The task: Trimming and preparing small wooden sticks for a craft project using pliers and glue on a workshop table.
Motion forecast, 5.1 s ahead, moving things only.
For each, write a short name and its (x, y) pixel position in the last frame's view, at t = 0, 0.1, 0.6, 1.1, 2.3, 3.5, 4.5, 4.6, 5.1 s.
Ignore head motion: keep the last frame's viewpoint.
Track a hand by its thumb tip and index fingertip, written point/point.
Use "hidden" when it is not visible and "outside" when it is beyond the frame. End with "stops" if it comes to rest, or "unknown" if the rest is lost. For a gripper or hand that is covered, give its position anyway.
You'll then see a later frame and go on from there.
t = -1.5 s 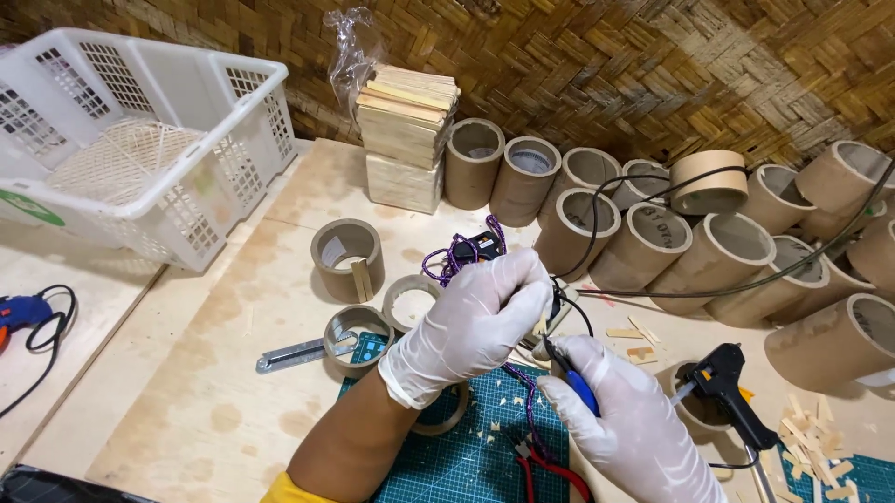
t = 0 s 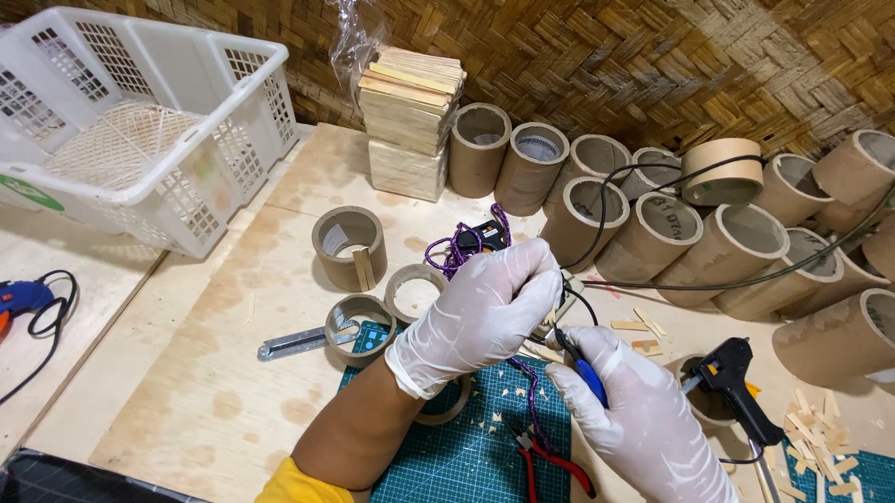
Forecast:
blue-handled cutting pliers: (580, 365) (581, 364) (578, 366) (581, 367) (614, 356) (647, 356) (658, 336) (694, 342) (710, 350)
small bunch of wooden sticks: (547, 320) (549, 320) (544, 324) (546, 326) (489, 253) (586, 331) (601, 311) (618, 315) (621, 337)
left hand: (550, 274)/(536, 300) (551, 274)/(536, 301) (548, 275)/(536, 302) (555, 278)/(537, 305) (480, 223)/(499, 247) (593, 300)/(593, 324) (592, 295)/(608, 303) (604, 313)/(625, 309) (609, 335)/(619, 347)
right hand: (555, 372)/(564, 336) (555, 371)/(562, 337) (554, 371)/(561, 337) (557, 373)/(562, 338) (574, 353)/(586, 349) (596, 346)/(598, 333) (602, 327)/(610, 309) (632, 322)/(624, 309) (654, 336)/(636, 324)

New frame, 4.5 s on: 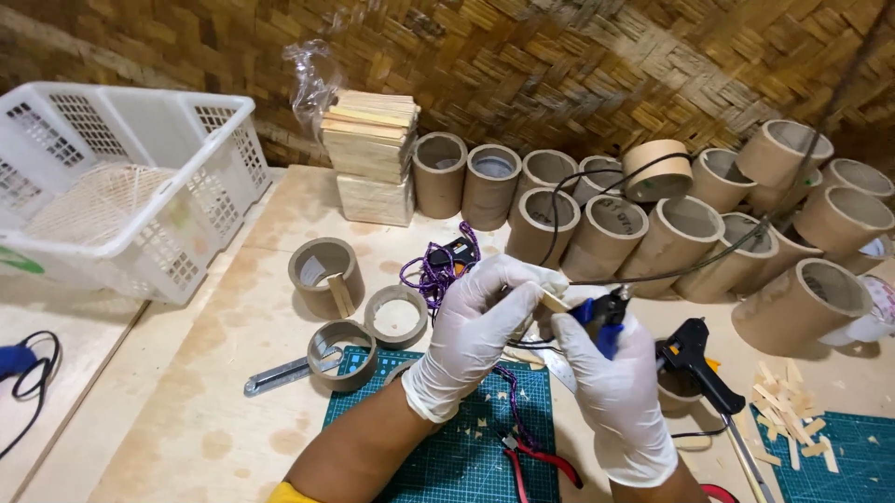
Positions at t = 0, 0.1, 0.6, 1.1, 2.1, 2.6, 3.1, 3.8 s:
blue-handled cutting pliers: (606, 317) (634, 317) (645, 321) (631, 332) hidden hidden (607, 360) hidden
small bunch of wooden sticks: (551, 300) (564, 301) (569, 320) (566, 329) hidden hidden hidden (785, 356)
left hand: (537, 286)/(552, 291) (550, 300)/(566, 294) (557, 319)/(566, 328) (554, 326)/(560, 332) unknown
right hand: (557, 317)/(563, 299) (579, 307)/(572, 297) (597, 316)/(582, 308) (587, 326)/(577, 319) unknown

